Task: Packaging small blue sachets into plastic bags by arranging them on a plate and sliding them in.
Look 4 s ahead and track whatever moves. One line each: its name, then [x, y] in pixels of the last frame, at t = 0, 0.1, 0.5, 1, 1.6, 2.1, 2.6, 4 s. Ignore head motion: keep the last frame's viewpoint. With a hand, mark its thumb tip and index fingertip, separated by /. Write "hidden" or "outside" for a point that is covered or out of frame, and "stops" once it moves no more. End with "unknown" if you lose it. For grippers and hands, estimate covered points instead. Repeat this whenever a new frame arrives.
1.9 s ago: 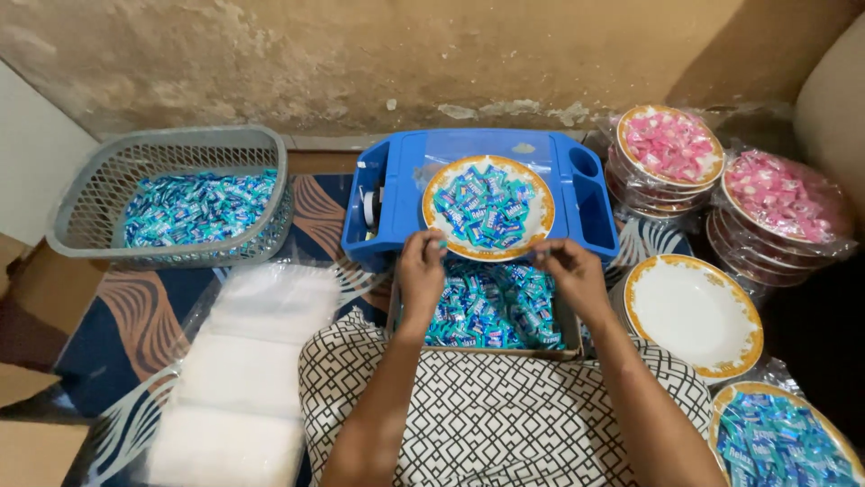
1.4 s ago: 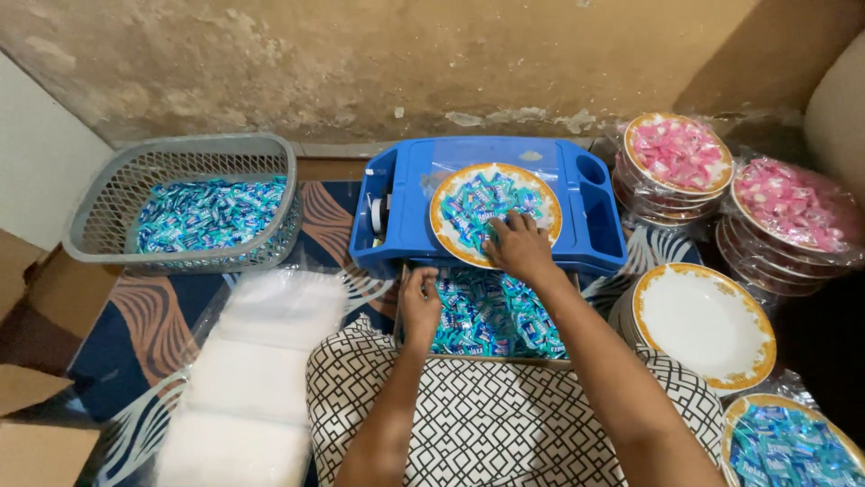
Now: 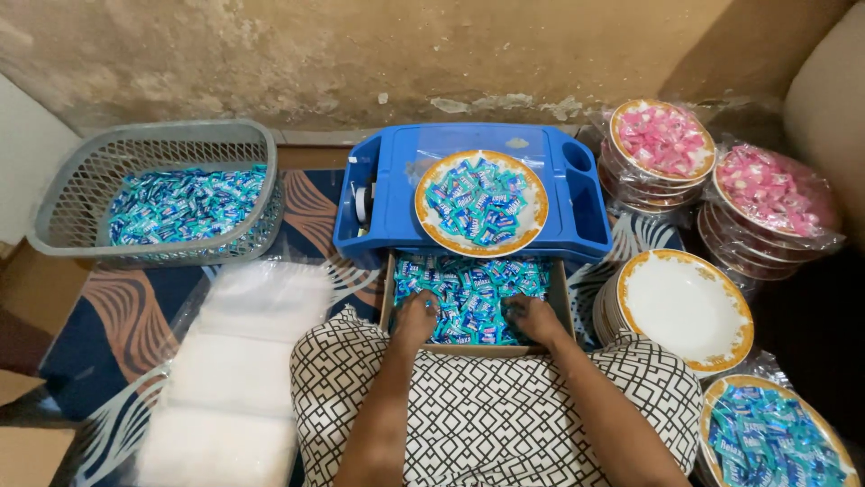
left hand: [434, 307]/[436, 306] [432, 300]/[435, 296] [423, 306]/[422, 293] [407, 282]/[419, 265] [411, 289]/[416, 279] [426, 317]/[434, 314] [419, 296]/[427, 293] [418, 319]/[423, 314]
right hand: [506, 314]/[501, 302] [500, 306]/[501, 288] [513, 295]/[508, 280] [535, 264]/[532, 245] [522, 306]/[512, 295] [513, 317]/[501, 306] [519, 308]/[513, 289] [509, 327]/[502, 312]

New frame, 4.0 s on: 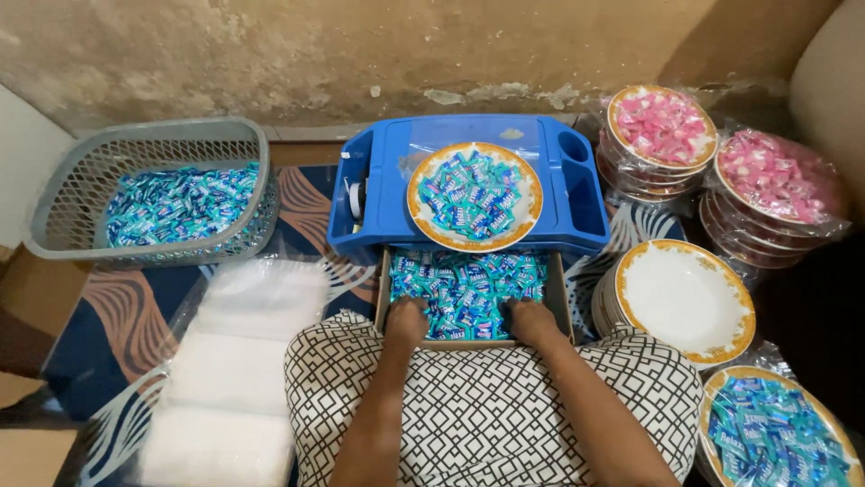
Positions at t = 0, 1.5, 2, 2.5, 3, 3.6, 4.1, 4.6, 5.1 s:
left hand: [422, 315]/[427, 311] [418, 250]/[428, 234] [427, 309]/[429, 295] [410, 294]/[417, 281] [430, 233]/[436, 214] [420, 311]/[428, 305] [414, 304]/[422, 288] [455, 232]/[469, 224] [419, 303]/[421, 281]
right hand: [514, 322]/[506, 307] [538, 238]/[537, 229] [516, 315]/[508, 298] [522, 284]/[517, 273] [551, 219]/[543, 209] [516, 312]/[509, 300] [517, 298]/[510, 292] [539, 226]/[529, 219] [520, 315]/[518, 298]

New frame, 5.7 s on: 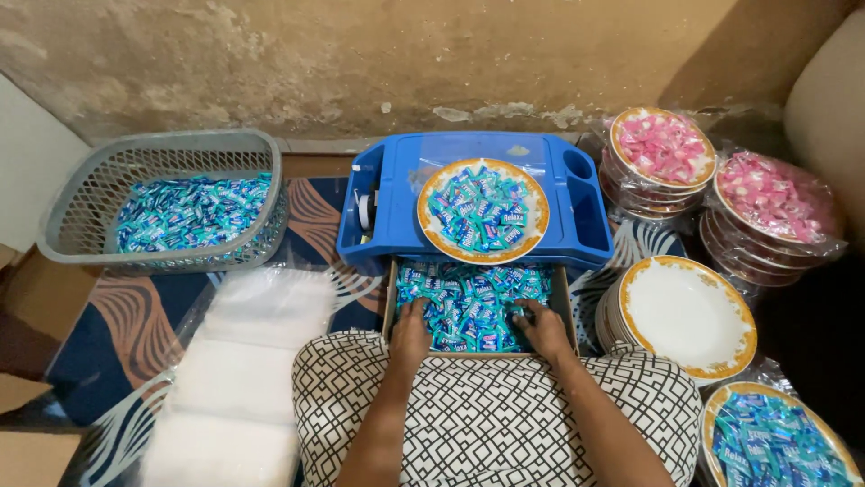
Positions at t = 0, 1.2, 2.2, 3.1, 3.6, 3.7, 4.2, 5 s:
left hand: [423, 327]/[429, 300] [423, 295]/[421, 281] [416, 317]/[413, 299] [415, 293]/[424, 286] [419, 307]/[424, 301] [419, 306]/[424, 300] [433, 319]/[428, 296] [423, 310]/[429, 286]
right hand: [514, 319]/[513, 302] [515, 322]/[516, 306] [528, 309]/[520, 302] [481, 232]/[481, 214] [469, 224]/[467, 202] [490, 225]/[476, 213] [520, 322]/[516, 300] [524, 297]/[524, 289]

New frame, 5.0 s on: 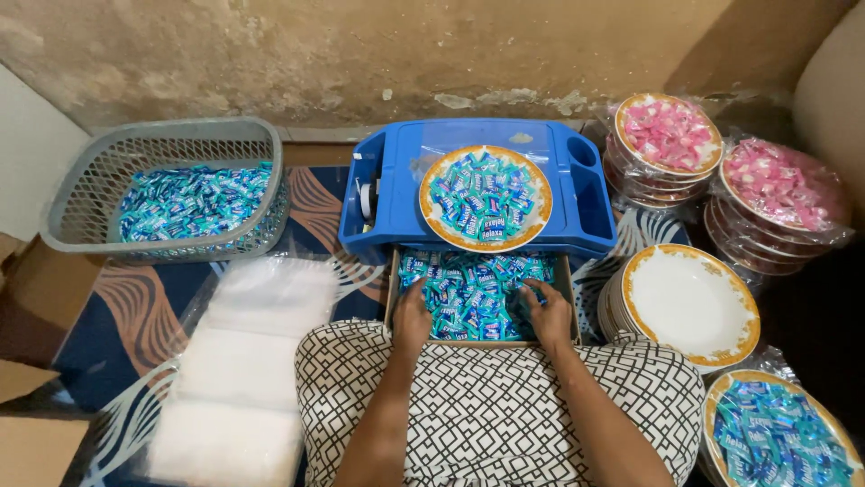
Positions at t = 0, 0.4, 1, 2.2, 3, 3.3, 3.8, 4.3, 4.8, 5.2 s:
small blue sachets: [423, 291] [438, 229] hidden hidden hidden hidden hidden hidden hidden hidden
small blue sachets: [535, 298] [541, 233] hidden hidden hidden hidden hidden hidden hidden hidden
left hand: [422, 300]/[428, 276] [440, 222]/[452, 208] [439, 308]/[428, 281] [460, 212]/[468, 190] [420, 300]/[419, 281] [433, 313]/[430, 296] [421, 302]/[430, 291] [456, 201]/[455, 180] [441, 308]/[436, 294] [437, 307]/[438, 300]
right hand: [523, 287]/[523, 280] [553, 217]/[554, 206] [520, 311]/[522, 290] [517, 218]/[504, 196] [558, 266]/[537, 262] [517, 324]/[510, 301] [519, 297]/[516, 285] [542, 203]/[544, 184] [513, 323]/[509, 297] [515, 303]/[510, 288]

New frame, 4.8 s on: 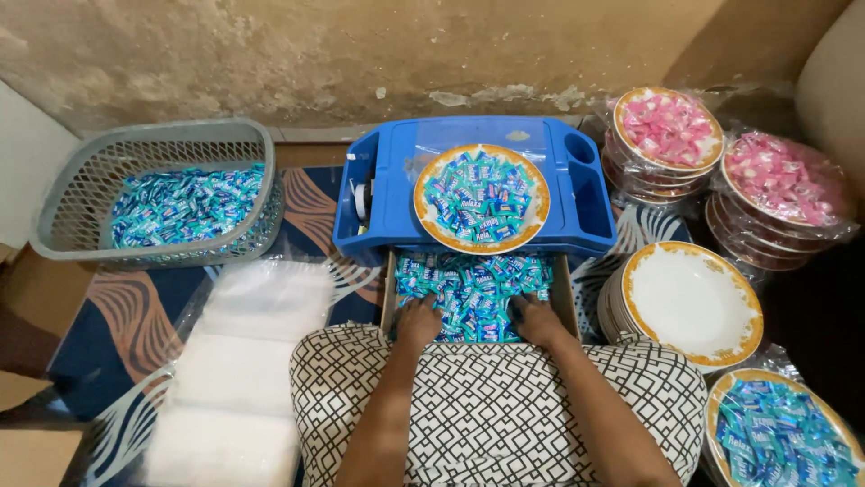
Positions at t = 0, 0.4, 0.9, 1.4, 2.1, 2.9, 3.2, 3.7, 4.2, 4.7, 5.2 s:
small blue sachets: hidden [431, 304] [415, 295] [432, 228] hidden hidden hidden hidden hidden hidden hidden
left hand: [441, 309]/[435, 294] [436, 309]/[438, 301] [409, 291]/[414, 287] [429, 231]/[438, 214] [419, 303]/[426, 298] [419, 306]/[425, 300] [419, 306]/[425, 300] [420, 305]/[422, 291] [434, 319]/[445, 314] [427, 304]/[419, 305] [437, 259]/[440, 239]
right hand: [514, 322]/[510, 297] [516, 303]/[510, 288] [517, 289]/[519, 281] [498, 210]/[492, 196] [466, 225]/[470, 218] [460, 216]/[471, 205] [454, 217]/[461, 198] [541, 262]/[525, 263] [525, 311]/[515, 309] [526, 296]/[525, 283] [527, 213]/[532, 189]

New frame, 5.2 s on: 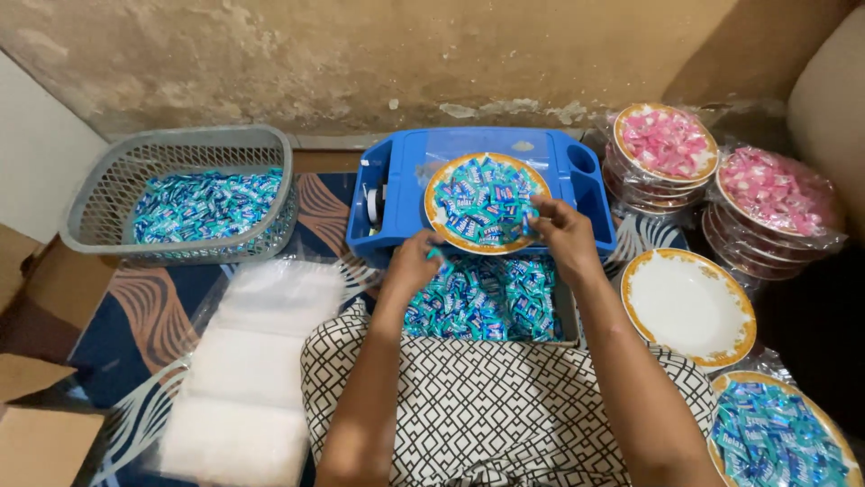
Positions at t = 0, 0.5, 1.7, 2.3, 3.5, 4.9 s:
left hand: [442, 262]/[446, 242] [440, 214]/[451, 237] [423, 307]/[436, 293] [452, 208]/[459, 176] [432, 300]/[433, 292] [438, 310]/[435, 301]
right hand: [529, 218]/[534, 196] [536, 274]/[532, 268] [539, 306]/[536, 293] [545, 211]/[553, 178] [529, 306]/[534, 281] [530, 320]/[518, 305]

